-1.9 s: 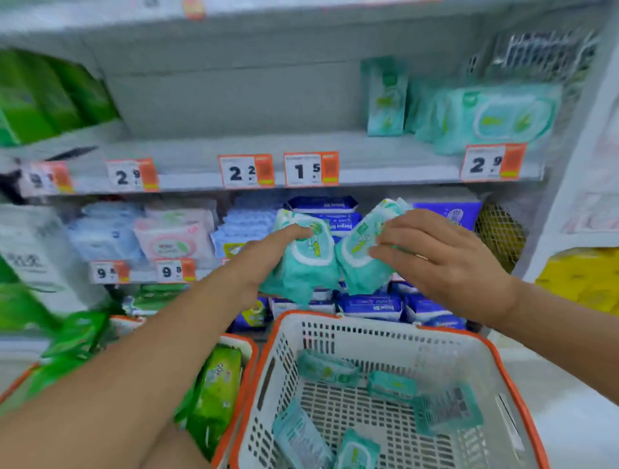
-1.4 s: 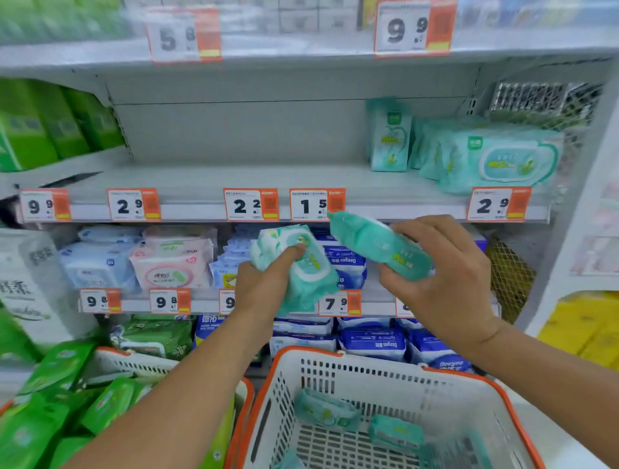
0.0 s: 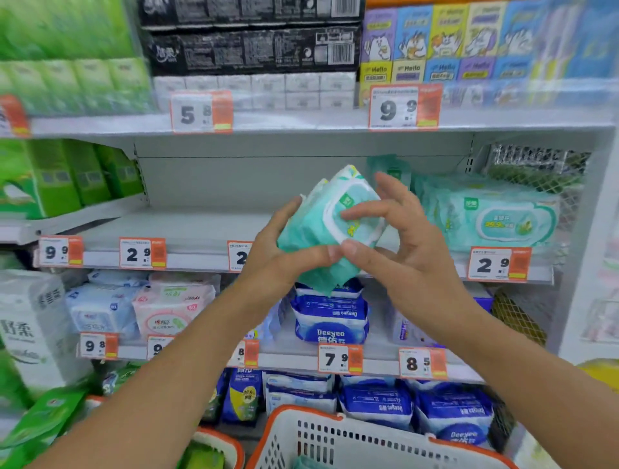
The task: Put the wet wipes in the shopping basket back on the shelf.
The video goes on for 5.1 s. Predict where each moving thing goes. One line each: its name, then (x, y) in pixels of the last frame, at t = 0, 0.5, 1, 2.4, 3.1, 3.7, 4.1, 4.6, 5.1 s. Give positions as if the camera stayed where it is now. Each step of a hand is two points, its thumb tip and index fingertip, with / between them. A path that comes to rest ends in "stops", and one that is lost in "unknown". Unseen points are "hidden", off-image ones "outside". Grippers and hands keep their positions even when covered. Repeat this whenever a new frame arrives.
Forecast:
pair of teal lidded wipe packs: (314, 230) (328, 190) (329, 217) (338, 206) hidden hidden hidden hidden (336, 200)
small teal lidded wipe pack: (346, 220) (362, 209) (354, 222) (356, 211) hidden hidden hidden hidden (355, 206)
small teal lidded wipe pack: outside outside outside outside outside outside outside (352, 444) (342, 296)
flat teal wipe pack: outside outside outside outside outside outside outside (409, 452) (410, 311)
left hand: (338, 254)/(312, 205) (340, 246)/(323, 169) (324, 240)/(327, 196) (315, 240)/(299, 223) outside outside outside (348, 422)/(343, 402) (350, 290)/(329, 260)
right hand: (341, 244)/(346, 216) (351, 248)/(346, 176) (350, 240)/(329, 185) (321, 204)/(321, 189) outside outside outside (424, 459)/(399, 461) (407, 323)/(391, 312)

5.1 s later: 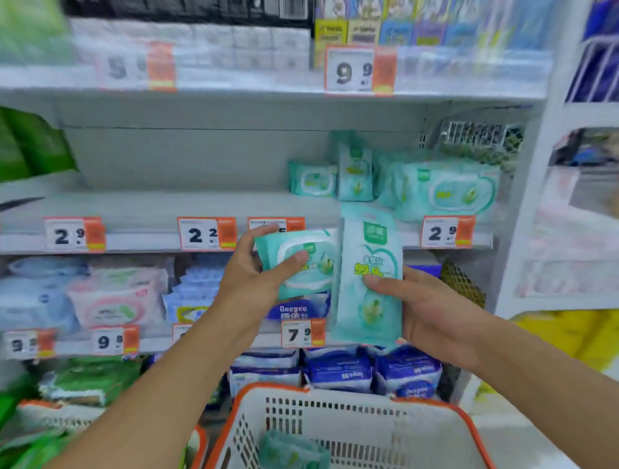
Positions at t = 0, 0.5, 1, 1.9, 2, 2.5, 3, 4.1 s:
small teal lidded wipe pack: (300, 261) (302, 181) (279, 197) (299, 184) (297, 185) hidden hidden (308, 203)
flat teal wipe pack: (368, 274) (359, 172) stops
flat teal wipe pack: outside outside outside outside outside outside outside (274, 357)
small teal lidded wipe pack: outside outside outside outside outside outside outside (337, 349)
left hand: (309, 258)/(287, 230) (304, 181)/(294, 169) (287, 196)/(262, 186) (273, 200)/(254, 227) (272, 200)/(254, 227) (299, 322)/(301, 310) outside (283, 351)/(288, 342)
right hand: (365, 287)/(350, 278) (357, 166)/(360, 163) (359, 184)/(360, 165) (300, 191)/(295, 163) (304, 188)/(288, 163) (335, 274)/(336, 288) outside (333, 345)/(323, 329)

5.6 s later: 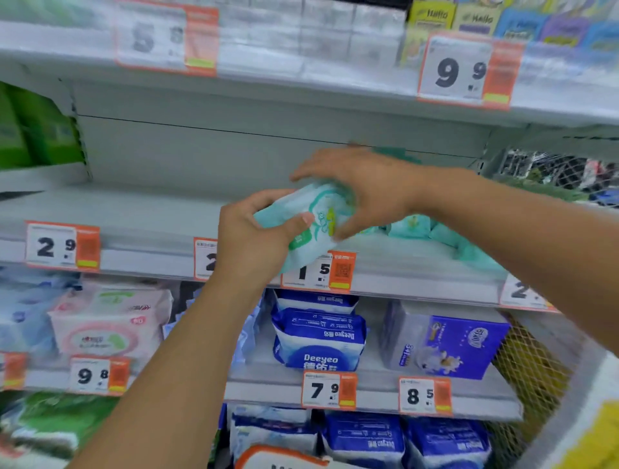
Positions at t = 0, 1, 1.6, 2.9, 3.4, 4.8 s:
flat teal wipe pack: (305, 224) (412, 211) (418, 195) hidden hidden hidden
small teal lidded wipe pack: hidden (355, 212) (339, 206) hidden hidden (379, 209)
small teal lidded wipe pack: hidden hidden hidden outside outside (313, 245)
flat teal wipe pack: hidden hidden hidden hidden outside (409, 200)
left hand: (312, 214)/(304, 194) (323, 253)/(317, 245) (327, 253)/(320, 245) outside outside (317, 240)/(317, 232)
right hand: (335, 237)/(299, 183) (416, 218)/(386, 182) (349, 221)/(313, 205) outside outside (436, 161)/(435, 168)

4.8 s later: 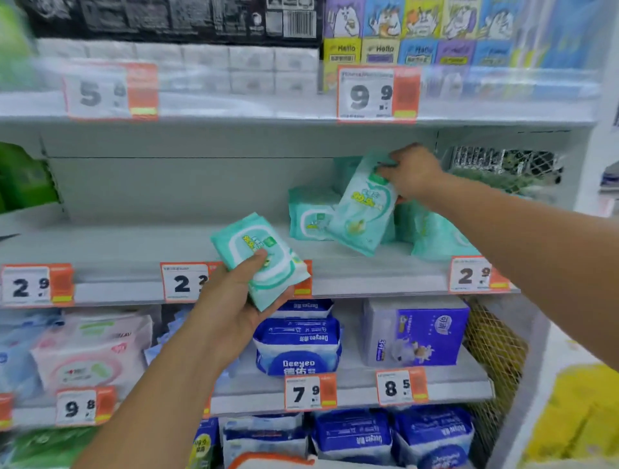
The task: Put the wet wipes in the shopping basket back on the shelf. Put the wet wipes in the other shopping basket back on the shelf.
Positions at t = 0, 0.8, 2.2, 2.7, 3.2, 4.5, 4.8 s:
small teal lidded wipe pack: (259, 259) (275, 250) (304, 222) (304, 224) (330, 223) stops
flat teal wipe pack: (366, 205) (374, 209) (382, 203) stops
left hand: (267, 253)/(270, 246) (288, 246)/(279, 235) (258, 283)/(254, 250) (250, 280)/(253, 247) outside outside outside
right hand: (377, 168)/(378, 174) (390, 221)/(351, 191) (313, 234)/(280, 218) (316, 229)/(284, 206) outside outside outside

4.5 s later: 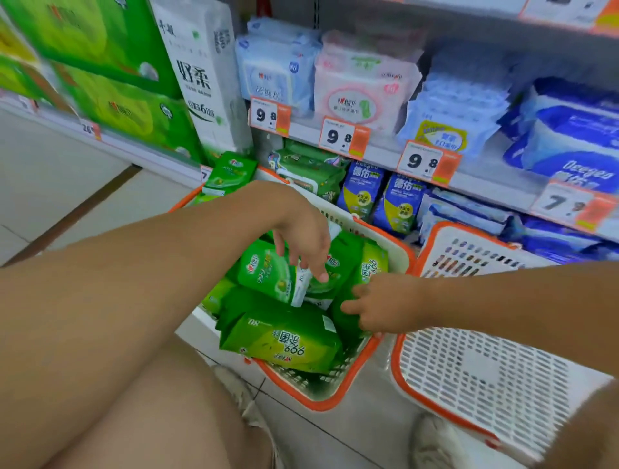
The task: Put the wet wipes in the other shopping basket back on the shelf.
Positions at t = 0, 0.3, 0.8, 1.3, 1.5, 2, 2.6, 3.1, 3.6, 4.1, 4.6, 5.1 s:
large lime-green wipe pack: (365, 276) (368, 279) (419, 241) (523, 80) outside outside outside outside outside outside outside outside
large lime-green wipe pack: (280, 337) (280, 337) (280, 337) (280, 337) (280, 337) (280, 337) (280, 337) (280, 337) (280, 337) (293, 334) (398, 134) outside
left hand: (328, 278)/(315, 272) (328, 293)/(313, 281) (433, 236)/(412, 190) (538, 3)/outside outside outside outside outside (282, 278)/(272, 255) (259, 349)/(258, 293) (343, 53)/(319, 79) outside
right hand: (396, 319)/(388, 319) (373, 311)/(365, 313) (411, 122)/(418, 125) (539, 90)/(505, 31) outside outside outside outside (334, 293)/(350, 275) (281, 354)/(303, 330) (515, 18)/(462, 90) outside

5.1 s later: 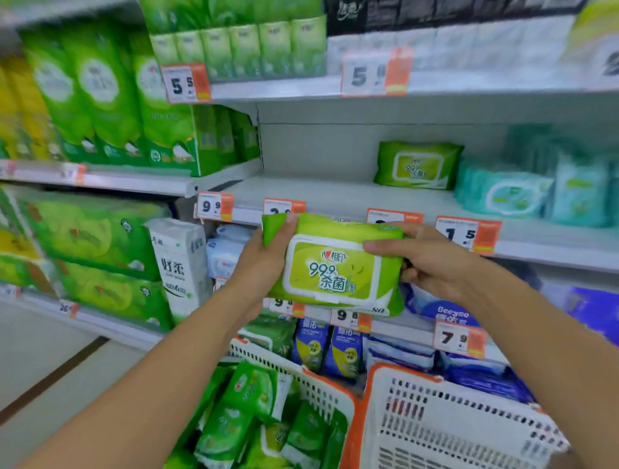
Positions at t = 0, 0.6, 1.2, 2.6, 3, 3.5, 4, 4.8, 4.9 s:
large lime-green wipe pack: (334, 265) (413, 184) (415, 174) hidden hidden hidden hidden (384, 196) (384, 196)
small green and white wipe pack: (259, 390) (259, 390) (259, 390) (259, 390) (254, 391) (252, 359) (237, 378) (242, 354) (237, 344)
small green and white wipe pack: (336, 437) (336, 437) (336, 437) (336, 437) (336, 437) (321, 432) (321, 432) (232, 323) (225, 319)
left hand: (293, 216)/(295, 228) (394, 170)/(363, 143) (386, 212)/(368, 199) outside/(215, 459) (245, 414)/(229, 410) (259, 365)/(246, 351) (244, 374)/(235, 365) (219, 345)/(235, 346) (214, 336)/(229, 335)
right hand: (363, 255)/(360, 244) (416, 187)/(434, 157) (396, 186)/(397, 147) outside/(264, 422) (261, 394)/(272, 403) outside/(324, 446) (314, 462)/outside (279, 326)/(281, 331) (271, 309)/(271, 315)

